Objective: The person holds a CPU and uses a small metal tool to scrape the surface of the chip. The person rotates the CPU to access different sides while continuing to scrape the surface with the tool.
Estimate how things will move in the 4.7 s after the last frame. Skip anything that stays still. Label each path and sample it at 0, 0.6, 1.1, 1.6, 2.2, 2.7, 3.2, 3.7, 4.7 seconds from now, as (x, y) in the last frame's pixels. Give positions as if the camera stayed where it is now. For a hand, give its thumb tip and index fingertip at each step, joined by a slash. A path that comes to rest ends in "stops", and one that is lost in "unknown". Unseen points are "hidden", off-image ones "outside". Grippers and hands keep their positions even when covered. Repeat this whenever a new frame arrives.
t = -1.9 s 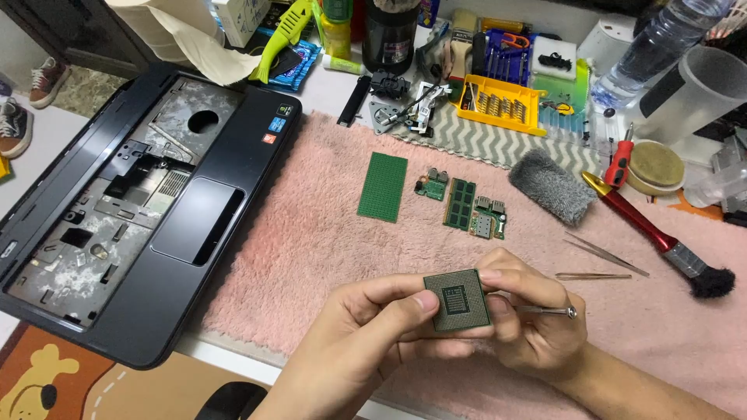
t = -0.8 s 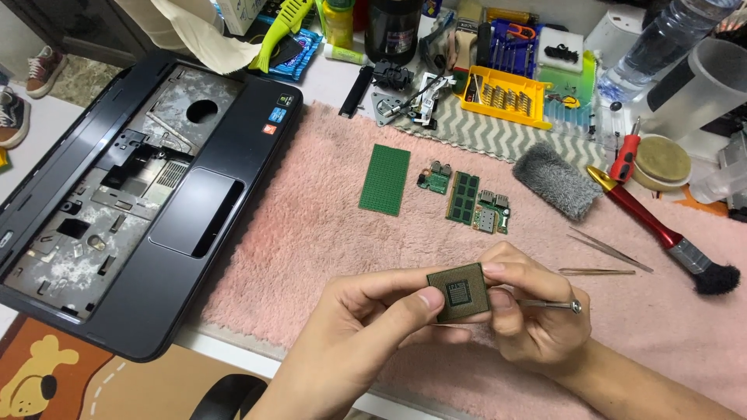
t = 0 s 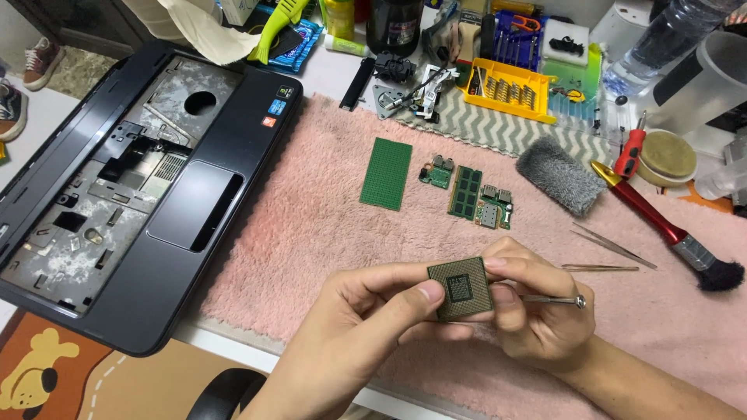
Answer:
square green CPU chip: (460, 288) (458, 289) (457, 289) (456, 288) (424, 267) (424, 256) stops
silver precision screwdriver: (545, 299) (543, 302) (543, 300) (543, 301) (509, 231) (490, 222) (474, 236) (461, 239) (453, 238)
left hand: (439, 290)/(464, 285) (440, 286)/(472, 283) (437, 285)/(466, 290) (437, 286)/(469, 278) (428, 291)/(424, 249) (423, 277)/(418, 246) (418, 281)/(422, 261) stops
right hand: (499, 290)/(486, 266) (497, 294)/(493, 268) (496, 295)/(491, 267) (495, 293)/(489, 266) (486, 235)/(486, 227) (465, 235)/(467, 219) (449, 248)/(461, 213) (438, 247)/(448, 226) (434, 244)/(438, 222)

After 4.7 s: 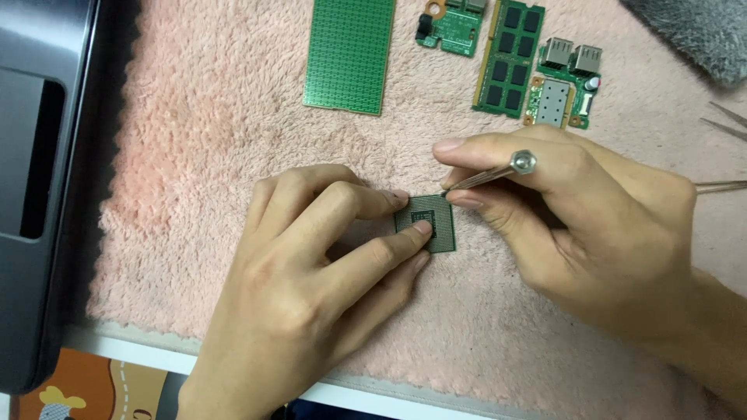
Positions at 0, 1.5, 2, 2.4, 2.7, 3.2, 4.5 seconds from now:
square green CPU chip: (425, 224) (426, 224) (423, 225) (423, 226) (419, 224) (441, 255) (607, 149)
silver precision screwdriver: (486, 176) (480, 181) (470, 183) (473, 203) (469, 233) (556, 111) outside
left hand: (423, 255)/(419, 233) (422, 255)/(420, 237) (421, 256)/(416, 238) (423, 255)/(417, 237) (418, 256)/(409, 243) (413, 280)/(425, 248) (614, 154)/(626, 100)
right hand: (448, 188)/(456, 147) (448, 198)/(451, 159) (445, 195)/(441, 171) (448, 212)/(442, 198) (444, 246)/(434, 234) (512, 160)/(515, 130) (687, 201)/outside

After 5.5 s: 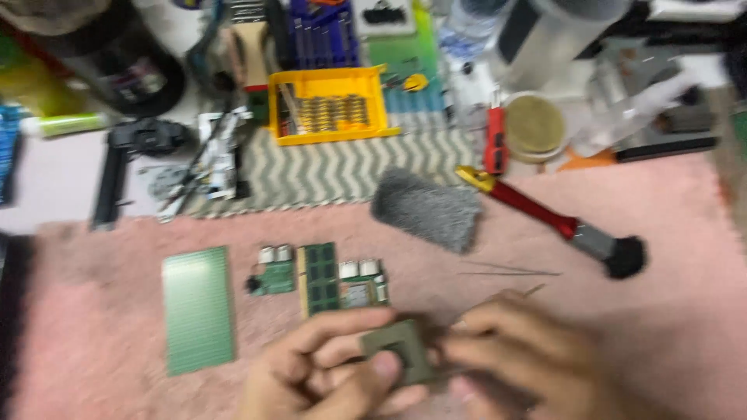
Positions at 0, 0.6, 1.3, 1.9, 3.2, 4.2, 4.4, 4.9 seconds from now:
square green CPU chip: (399, 354) (386, 335) (400, 354) (400, 354) (411, 359) (405, 354) stops
pointed steel tweezers: (511, 271) (487, 265) (457, 357) (459, 352) (457, 361) (471, 355) stops
left hand: (425, 355)/(429, 313) (381, 336)/(389, 307) (397, 354)/(406, 336) (398, 351)/(405, 336) (410, 365)/(424, 342) (404, 355)/(416, 336) stops
right hand: (501, 329)/(478, 301) (500, 284)/(498, 269) (469, 379)/(450, 351) (473, 374)/(454, 348) (481, 367)/(456, 361) (489, 370)/(470, 351) (492, 367)/(469, 348) (483, 371)/(468, 351)

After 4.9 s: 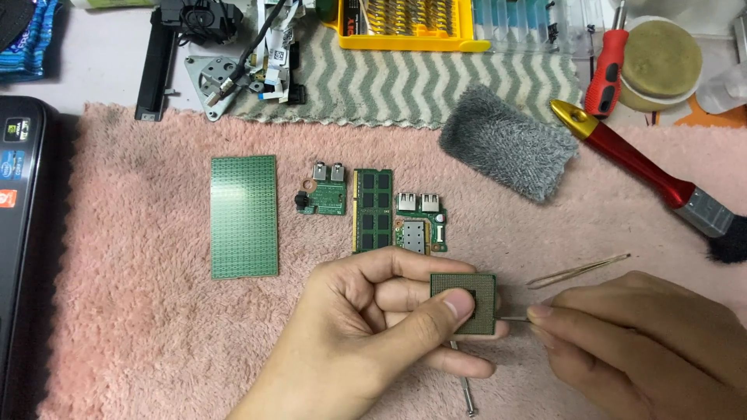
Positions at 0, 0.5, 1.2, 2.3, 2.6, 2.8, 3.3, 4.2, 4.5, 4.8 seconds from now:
right hand: (547, 336)/(535, 312) (538, 339)/(527, 316) (542, 346)/(524, 316) (552, 336)/(541, 310) (553, 341)/(536, 312) (551, 338)/(537, 311) (544, 340)/(532, 311) (547, 354)/(521, 316) (534, 344)/(517, 319) (555, 352)/(517, 327)

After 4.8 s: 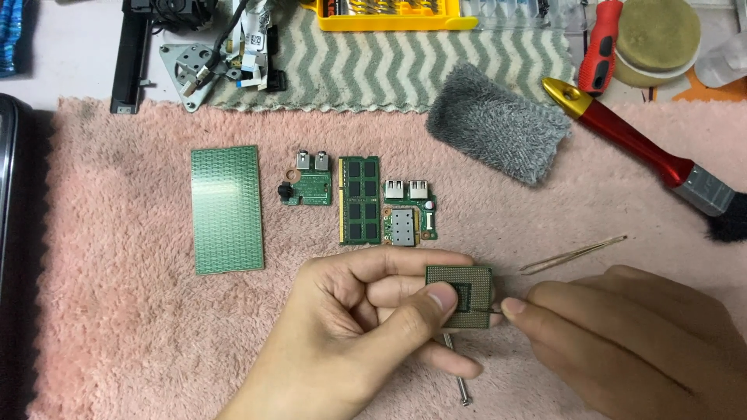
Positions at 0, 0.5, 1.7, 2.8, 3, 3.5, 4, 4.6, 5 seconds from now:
pointed steel tweezers: (495, 309) (491, 306) (506, 299) (493, 309) (491, 310) (493, 310) (503, 304) (505, 303) (498, 305)
left hand: (452, 297)/(478, 276) (450, 298)/(479, 271) (451, 305)/(468, 271) (458, 311)/(479, 278) (458, 310)/(480, 278) (461, 315)/(480, 278) (451, 305)/(469, 275) (451, 305)/(471, 272) (456, 308)/(474, 278)
right hand: (545, 339)/(507, 314) (530, 323)/(504, 301) (538, 323)/(521, 294) (541, 355)/(507, 306) (523, 344)/(503, 308) (546, 340)/(504, 310) (542, 311)/(519, 295) (539, 310)/(519, 297) (532, 318)/(512, 298)

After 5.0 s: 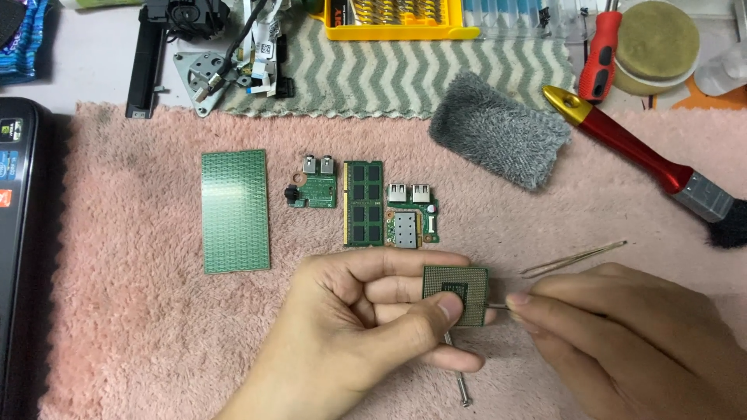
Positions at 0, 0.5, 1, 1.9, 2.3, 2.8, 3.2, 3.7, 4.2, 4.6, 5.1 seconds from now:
right hand: (533, 318)/(513, 299) (532, 319)/(506, 299) (535, 305)/(520, 299) (533, 304)/(520, 299) (528, 314)/(512, 299) (547, 343)/(509, 308) (537, 307)/(513, 301) (547, 294)/(524, 293) (537, 307)/(520, 297) (528, 301)/(512, 296) (527, 310)/(512, 298)

